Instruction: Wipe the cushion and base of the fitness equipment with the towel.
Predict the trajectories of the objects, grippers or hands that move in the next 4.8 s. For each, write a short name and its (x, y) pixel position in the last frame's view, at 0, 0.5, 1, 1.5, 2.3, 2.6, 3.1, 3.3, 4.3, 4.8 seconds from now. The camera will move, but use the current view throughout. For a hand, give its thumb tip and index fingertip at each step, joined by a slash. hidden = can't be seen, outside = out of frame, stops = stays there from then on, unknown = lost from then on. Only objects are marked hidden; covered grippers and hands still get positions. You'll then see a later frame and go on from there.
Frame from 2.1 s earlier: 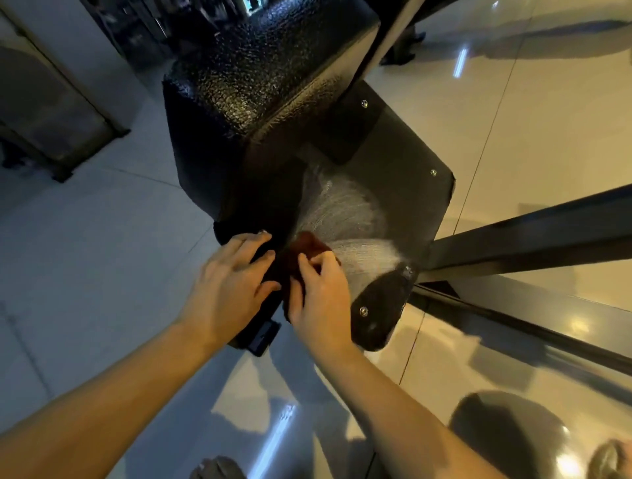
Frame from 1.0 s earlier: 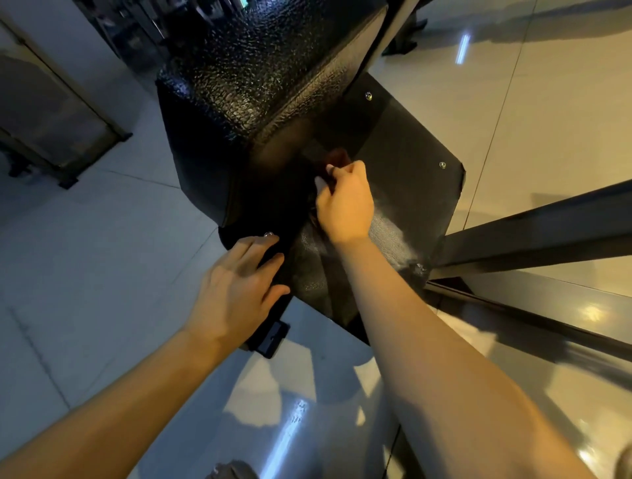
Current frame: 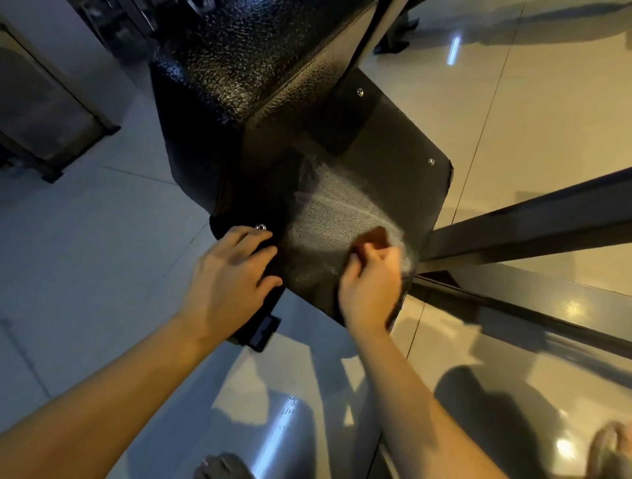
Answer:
dark red-brown towel: (370, 244) (395, 251) (408, 240) (389, 248) (305, 222) (376, 238) (373, 196) (314, 157) (309, 244) (298, 239)
left hand: (274, 276)/(265, 248) (273, 275)/(264, 246) (274, 276)/(265, 248) (273, 276)/(265, 246) (271, 279)/(264, 248) (274, 276)/(265, 248) (276, 275)/(266, 248) (276, 277)/(265, 249) (273, 279)/(264, 246) (270, 279)/(260, 260)
right hand: (357, 254)/(364, 247) (384, 261)/(389, 255) (400, 251)/(406, 245) (384, 255)/(391, 246) (300, 230)/(302, 226) (371, 236)/(378, 236) (358, 201)/(366, 200) (307, 182)/(312, 168) (304, 267)/(308, 250) (288, 273)/(287, 247)

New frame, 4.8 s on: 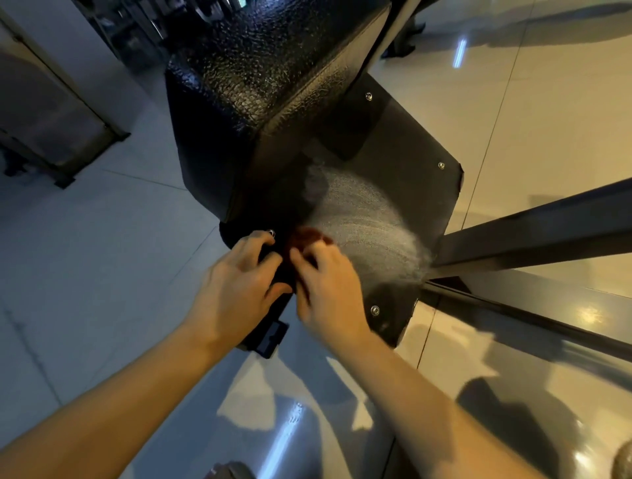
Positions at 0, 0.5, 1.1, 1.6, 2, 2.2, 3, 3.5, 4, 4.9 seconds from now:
dark red-brown towel: (308, 244) (324, 204) (317, 209) (396, 238) (414, 252) (345, 259) (411, 219) (396, 258) (334, 296) (362, 245)
right hand: (298, 278)/(297, 252) (326, 232)/(320, 213) (314, 240)/(310, 221) (385, 247)/(391, 241) (410, 271)/(412, 257) (340, 282)/(344, 266) (401, 226)/(405, 220) (389, 279)/(393, 266) (326, 317)/(327, 303) (377, 230)/(371, 227)

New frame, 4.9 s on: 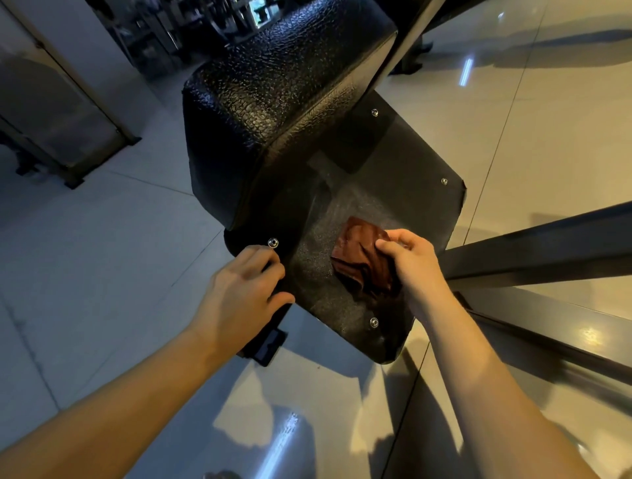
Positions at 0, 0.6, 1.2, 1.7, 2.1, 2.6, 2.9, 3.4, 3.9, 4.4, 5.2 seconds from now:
dark red-brown towel: (363, 257) (370, 258) (345, 275) (371, 284) (396, 315) (396, 344) (405, 293) (389, 279) (350, 260) (333, 236) (338, 235)
right hand: (379, 243)/(373, 240) (389, 258)/(395, 253) (343, 294)/(347, 273) (374, 296)/(373, 280) (394, 331)/(395, 318) (389, 364)/(386, 348) (409, 297)/(409, 292) (388, 287)/(390, 282) (339, 267)/(342, 254) (316, 255)/(312, 237) (309, 254)/(311, 232)

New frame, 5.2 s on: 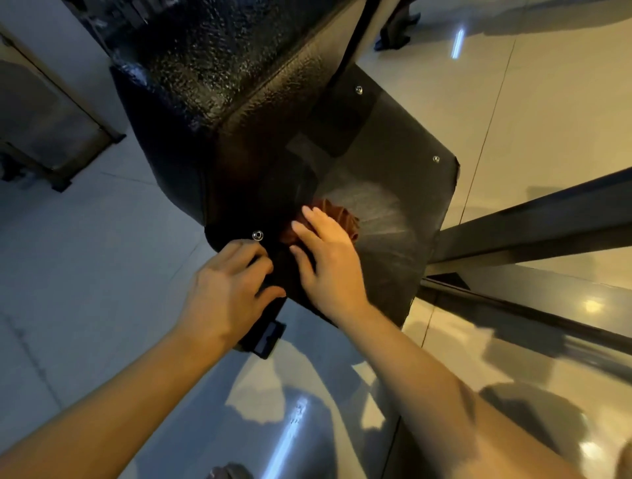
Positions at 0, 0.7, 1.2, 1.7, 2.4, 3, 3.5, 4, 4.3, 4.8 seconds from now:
dark red-brown towel: (324, 223) (378, 223) (364, 249) (352, 318) (379, 274) (381, 241) (317, 217) (371, 196) (318, 228) (343, 245)
right hand: (295, 246)/(296, 222) (375, 233)/(377, 219) (362, 262)/(363, 244) (346, 340)/(341, 320) (380, 279)/(382, 265) (366, 238)/(375, 224) (301, 234)/(296, 213) (368, 203)/(377, 187) (306, 252)/(300, 227) (344, 258)/(342, 233)

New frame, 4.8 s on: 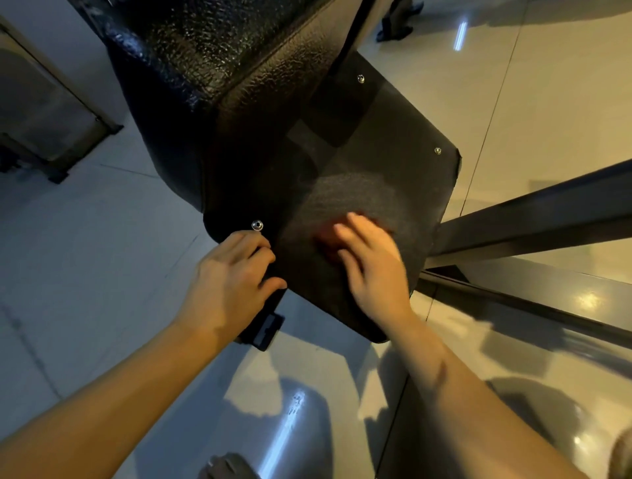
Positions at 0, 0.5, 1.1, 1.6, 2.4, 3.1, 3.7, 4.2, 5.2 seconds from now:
dark red-brown towel: (344, 235) (365, 254) (391, 230) (386, 238) (328, 238) (353, 259) (339, 274) (340, 283) (404, 219)
left hand: (276, 280)/(264, 259) (277, 281)/(265, 260) (279, 280)/(267, 260) (279, 278)/(266, 263) (279, 279)/(266, 263) (283, 281)/(268, 266) (323, 251)/(306, 232) (311, 249)/(311, 260) (281, 308)/(281, 260)
right hand: (345, 249)/(343, 223) (362, 272)/(359, 248) (389, 238)/(391, 222) (383, 245)/(384, 228) (321, 265)/(313, 237) (337, 274)/(344, 243) (356, 239)/(340, 250) (359, 247)/(359, 261) (380, 226)/(397, 216)

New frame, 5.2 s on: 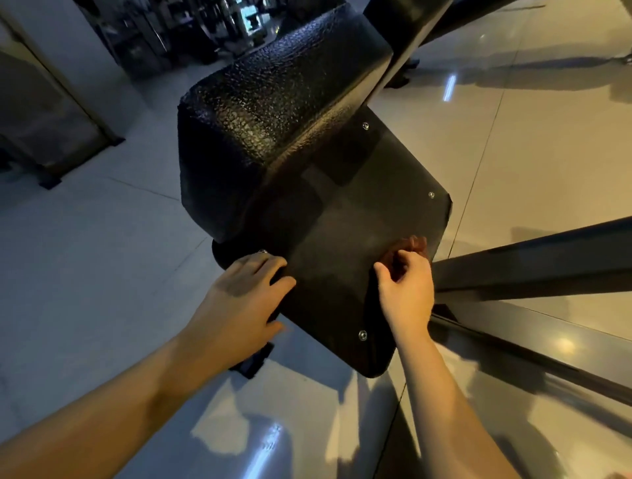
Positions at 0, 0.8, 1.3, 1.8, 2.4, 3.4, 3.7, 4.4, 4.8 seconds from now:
dark red-brown towel: (401, 257) (392, 224) (406, 261) (409, 291) (383, 364) (349, 348) (348, 344) (347, 349) (340, 364)
left hand: (279, 336)/(282, 288) (285, 322)/(285, 283) (286, 325)/(285, 287) (286, 322)/(285, 285) (288, 318)/(287, 282) (298, 306)/(300, 268) stops
right hand: (378, 261)/(394, 253) (393, 222)/(394, 214) (405, 271)/(404, 261) (411, 278)/(414, 272) (376, 348)/(382, 344) (338, 346)/(335, 337) (341, 345)/(336, 334) (332, 347)/(331, 328) (325, 360)/(320, 363)

